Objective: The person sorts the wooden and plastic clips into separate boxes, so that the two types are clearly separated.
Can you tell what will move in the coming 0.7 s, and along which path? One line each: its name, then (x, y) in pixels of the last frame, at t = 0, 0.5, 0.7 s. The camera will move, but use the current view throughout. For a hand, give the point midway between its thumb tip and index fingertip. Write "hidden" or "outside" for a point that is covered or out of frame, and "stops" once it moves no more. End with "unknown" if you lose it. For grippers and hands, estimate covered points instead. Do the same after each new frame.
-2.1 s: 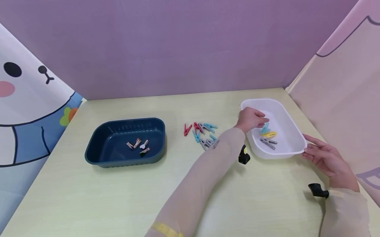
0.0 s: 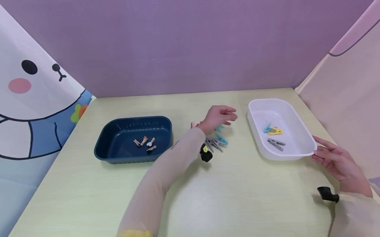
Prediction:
left hand: (236, 114) (215, 112) (210, 111)

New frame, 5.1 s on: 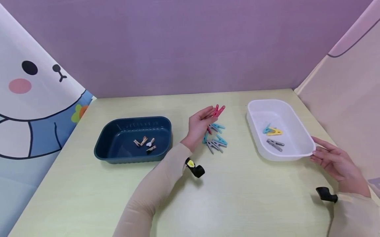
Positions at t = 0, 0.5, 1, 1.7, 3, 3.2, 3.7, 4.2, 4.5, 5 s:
red plastic clip: (218, 111) (232, 106) (242, 102) (260, 99) (264, 126) (262, 132) stops
left hand: (214, 111) (229, 106) (238, 101) (256, 99) (263, 116) (262, 116) (262, 113) (249, 110) (240, 112) (228, 119)

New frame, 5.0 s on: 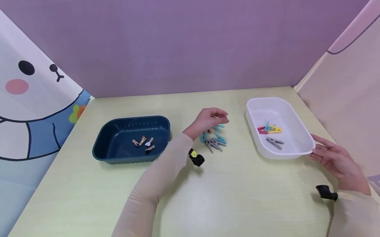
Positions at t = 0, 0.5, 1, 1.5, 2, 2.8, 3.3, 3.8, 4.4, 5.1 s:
gray plastic clip: (210, 145) (210, 145) (210, 145) (211, 151) (214, 149) (231, 135) (248, 123) (264, 117) (278, 114) (287, 125)
left hand: (227, 118) (211, 133) (205, 142) (206, 149) (209, 147) (226, 136) (243, 125) (259, 119) (274, 116) (285, 128)

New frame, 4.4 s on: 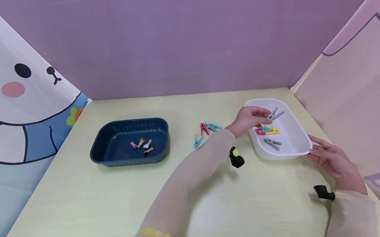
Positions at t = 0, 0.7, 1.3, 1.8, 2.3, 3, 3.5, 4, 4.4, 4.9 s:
gray plastic clip: (275, 115) (284, 125) (281, 133) (277, 137) stops
light blue plastic clip: (198, 142) (198, 142) (198, 142) (198, 142) (198, 142) (198, 142) (198, 142) (198, 142) (198, 142) (198, 150)
left hand: (271, 117) (282, 129) (278, 133) (279, 131) (281, 125) (251, 120) (222, 122) (201, 134) (195, 137) (198, 146)

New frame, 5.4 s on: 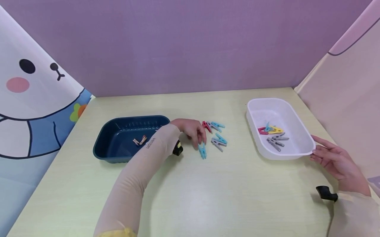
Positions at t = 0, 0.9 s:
light blue plastic clip: (202, 151) (220, 132)
left hand: (200, 146) (215, 130)

